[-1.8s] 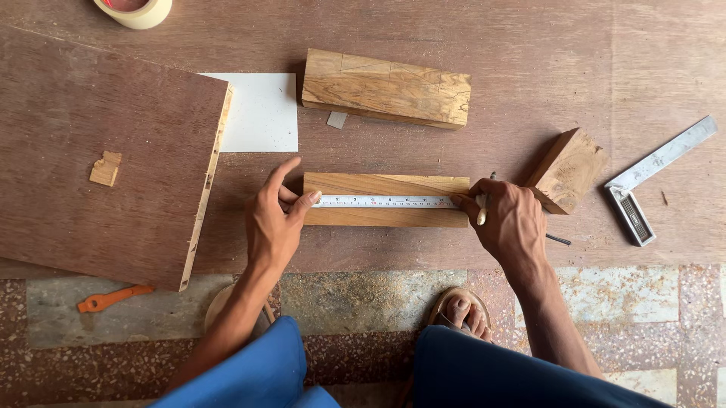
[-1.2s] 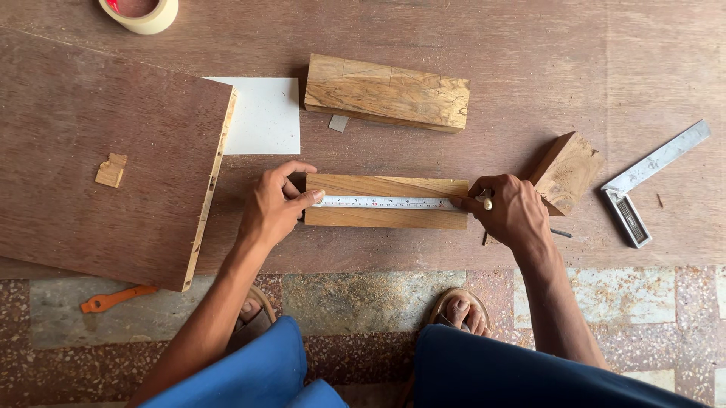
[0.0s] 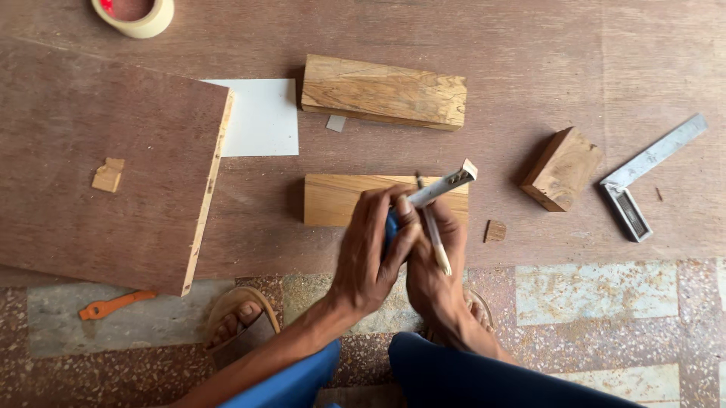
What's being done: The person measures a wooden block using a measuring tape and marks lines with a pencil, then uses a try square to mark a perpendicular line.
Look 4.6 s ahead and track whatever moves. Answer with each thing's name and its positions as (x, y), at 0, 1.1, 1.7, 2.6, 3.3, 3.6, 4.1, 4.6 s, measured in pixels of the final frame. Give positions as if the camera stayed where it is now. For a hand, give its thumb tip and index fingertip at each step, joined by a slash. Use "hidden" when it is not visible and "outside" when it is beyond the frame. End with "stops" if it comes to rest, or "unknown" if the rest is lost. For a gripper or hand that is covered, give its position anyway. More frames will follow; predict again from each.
blue and white measuring tape: (395, 223) (291, 153) (259, 202) stops
pencil: (433, 229) (532, 171) (502, 185) (494, 182) (555, 105) (485, 158) (480, 170) (487, 161)
left hand: (418, 227)/(407, 188) (340, 137)/(325, 132) (297, 185)/(292, 191) (292, 173)/(287, 188) (294, 174)/(295, 183) (294, 173)/(293, 183) (299, 175)/(288, 192) (301, 177)/(297, 189)
right hand: (406, 209)/(393, 203) (504, 173)/(493, 166) (469, 177)/(471, 177) (468, 178)/(472, 167) (546, 122)/(524, 114) (479, 162)/(466, 156) (471, 159)/(470, 167) (473, 165)/(466, 168)

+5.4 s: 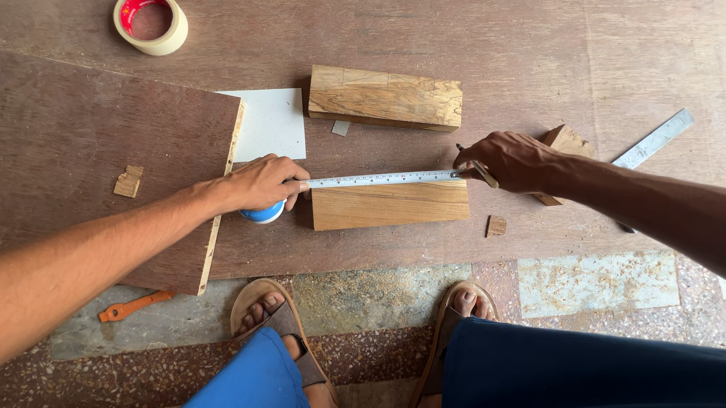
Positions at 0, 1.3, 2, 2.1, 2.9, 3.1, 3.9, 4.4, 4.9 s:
pencil: (478, 167) (498, 165) (500, 159) (500, 159) (496, 170) (497, 167) (496, 171) (490, 168) (489, 168)
right hand: (465, 167)/(459, 169) (483, 172)/(493, 165) (505, 157)/(485, 159) (505, 155)/(483, 159) (512, 172)/(481, 168) (500, 166)/(477, 166) (507, 173)/(479, 170) (502, 172)/(472, 167) (503, 171)/(473, 165)

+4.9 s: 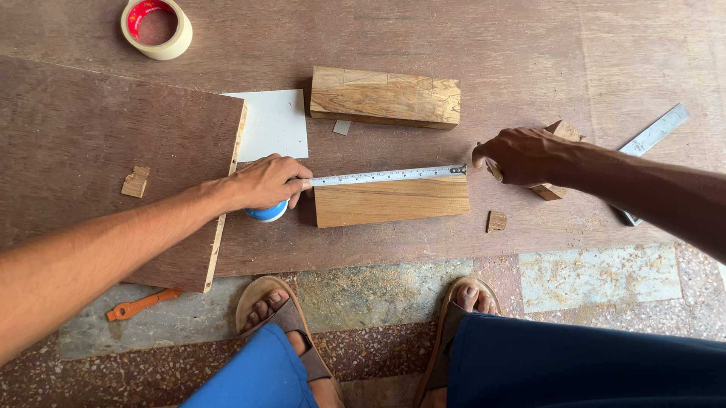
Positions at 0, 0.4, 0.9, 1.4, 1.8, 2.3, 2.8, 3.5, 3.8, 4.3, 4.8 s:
pencil: (491, 165) (501, 126) (459, 181) (445, 188) (456, 187) (444, 186) stops
right hand: (504, 169)/(475, 162) (508, 136)/(493, 135) (427, 174)/(417, 172) (414, 184)/(410, 181) (424, 185)/(419, 180) (414, 184)/(411, 180) stops

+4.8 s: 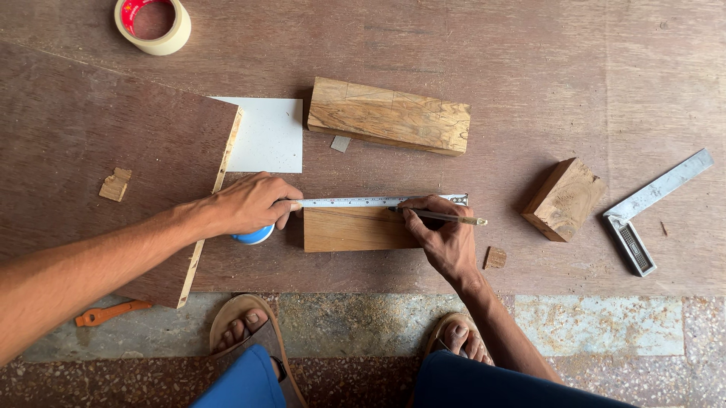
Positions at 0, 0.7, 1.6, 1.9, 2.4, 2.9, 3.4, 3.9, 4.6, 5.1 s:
blue and white measuring tape: (253, 231) (252, 232) (252, 231) (252, 232) (252, 233) (251, 234) (383, 243) (450, 233) (455, 211) (453, 205)
pencil: (439, 215) (438, 215) (440, 212) (440, 213) (437, 212) (457, 210) (415, 249) (474, 236) (481, 207) (475, 197)
left hand: (293, 205)/(291, 218) (295, 204)/(292, 218) (292, 204)/(289, 218) (293, 206)/(291, 217) (295, 205)/(294, 216) (294, 206)/(294, 217) (379, 209)/(395, 226) (299, 212)/(281, 194) (311, 203)/(307, 193) (309, 213)/(310, 198)
right hand: (406, 214)/(404, 207) (406, 213)/(403, 206) (407, 209)/(404, 202) (407, 210)/(405, 203) (406, 210)/(404, 202) (429, 207)/(423, 199) (392, 222)/(402, 186) (455, 226)/(461, 230) (460, 201)/(470, 204) (452, 192)/(469, 196)

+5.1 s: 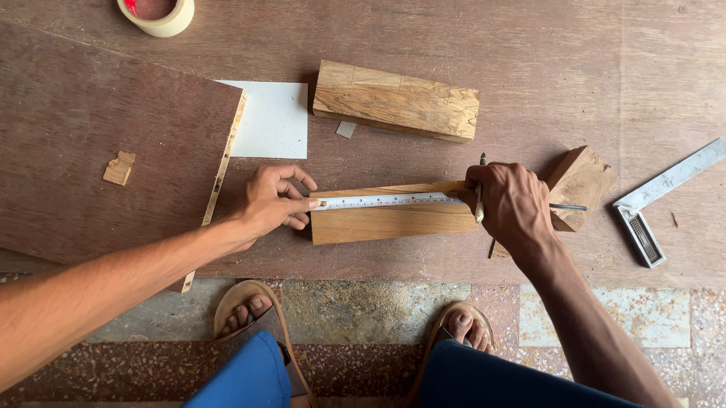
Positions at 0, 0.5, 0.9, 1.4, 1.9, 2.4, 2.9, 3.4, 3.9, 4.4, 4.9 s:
smooth long wooden block: (395, 214) (391, 218) (390, 221) (398, 217) (397, 224) (408, 210) stops
blue and white measuring tape: (458, 197) (455, 199) (450, 203) (494, 276) (553, 268) stops
pencil: (480, 189) (475, 188) (476, 195) (476, 305) (662, 266) (705, 265) (465, 293) (428, 292) (422, 276) (416, 269) (408, 262)
metal try square: (649, 193) (649, 193) (649, 193) (649, 193) (649, 193) (722, 204) (463, 179) (394, 192) stops
rough-grained wooden block with chipped end: (396, 101) (396, 101) (396, 101) (396, 101) (396, 101) (409, 110) (376, 19) stops
left hand: (310, 202)/(312, 188) (310, 232)/(311, 203) (308, 211)/(311, 200) (415, 269)/(432, 242) (347, 259)/(355, 188) (393, 137)/(421, 88) (448, 287)/(459, 232) (357, 247)/(377, 226) (367, 262)/(380, 229) (360, 266)/(386, 194) (358, 264)/(385, 195)
right hand: (456, 184)/(474, 188) (455, 185)/(469, 180) (448, 189)/(465, 191) (459, 271)/(464, 256) (623, 243)/(665, 243) (674, 242)/(694, 235) (434, 258)/(430, 243) (403, 262)/(394, 260) (394, 251)/(395, 242) (395, 245)/(395, 237) (394, 244)/(393, 233)

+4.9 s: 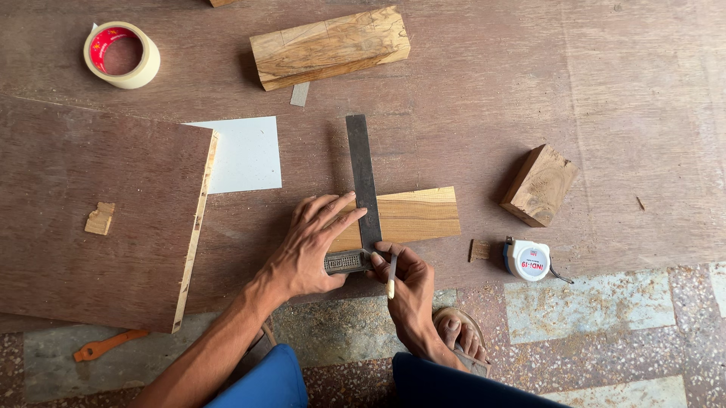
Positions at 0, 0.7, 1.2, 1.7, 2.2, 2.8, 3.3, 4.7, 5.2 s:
blue and white measuring tape: (529, 260) (529, 260) (529, 260) (529, 260) (529, 260) (529, 260) (529, 260) (439, 270) (346, 281)
pencil: (391, 273) (389, 275) (456, 305) (419, 224) (417, 224) (419, 238) (436, 255) (476, 300) (467, 269)
metal try square: (365, 209) (364, 208) (365, 209) (365, 211) (364, 209) (365, 211) (366, 210) (254, 208) (254, 208)
left hand: (343, 282)/(361, 211) (347, 282)/(360, 210) (354, 283)/(361, 211) (354, 286)/(356, 218) (355, 284)/(357, 215) (357, 286)/(359, 214) (357, 287)/(362, 213) (346, 286)/(335, 244) (357, 270)/(371, 270)
right hand: (376, 258)/(374, 247) (377, 257)/(375, 248) (423, 259)/(410, 246) (392, 209)/(392, 206) (388, 209)/(385, 203) (389, 222)/(387, 215) (400, 242)/(393, 236) (438, 268)/(438, 253) (419, 279)/(445, 231)

